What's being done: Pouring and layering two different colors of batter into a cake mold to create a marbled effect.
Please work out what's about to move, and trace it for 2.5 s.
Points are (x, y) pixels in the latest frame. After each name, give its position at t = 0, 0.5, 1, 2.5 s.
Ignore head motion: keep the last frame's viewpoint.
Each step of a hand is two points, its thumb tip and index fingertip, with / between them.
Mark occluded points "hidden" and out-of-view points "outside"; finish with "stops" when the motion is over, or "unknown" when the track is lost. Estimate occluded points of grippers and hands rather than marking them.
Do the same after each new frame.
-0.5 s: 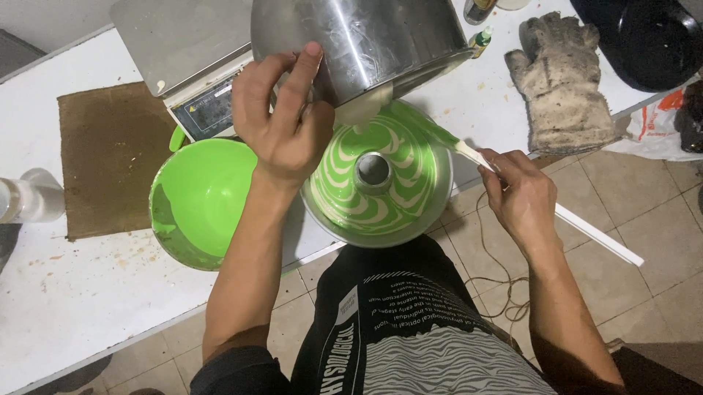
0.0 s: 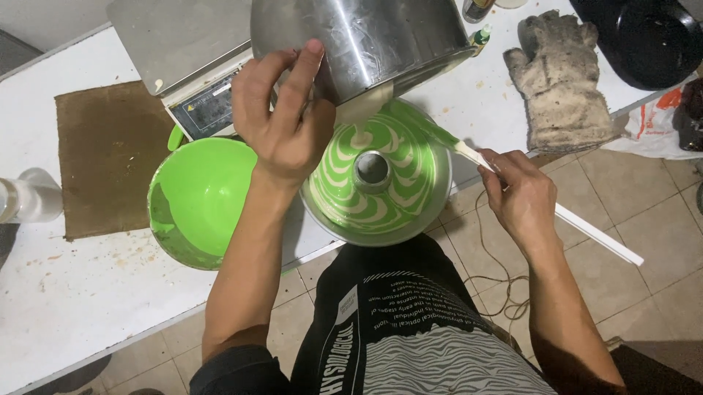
large stainless steel mixing bowl: (360, 45) (362, 45) (361, 45) (269, 64)
long white-handled spatula: (475, 156) (475, 156) (475, 156) (445, 149)
left hand: (300, 90)/(311, 51) (302, 86)/(313, 50) (297, 87)/(313, 48) (163, 75)/(153, 63)
right hand: (484, 168)/(481, 151) (485, 167)/(481, 151) (485, 167)/(481, 151) (456, 150)/(448, 142)

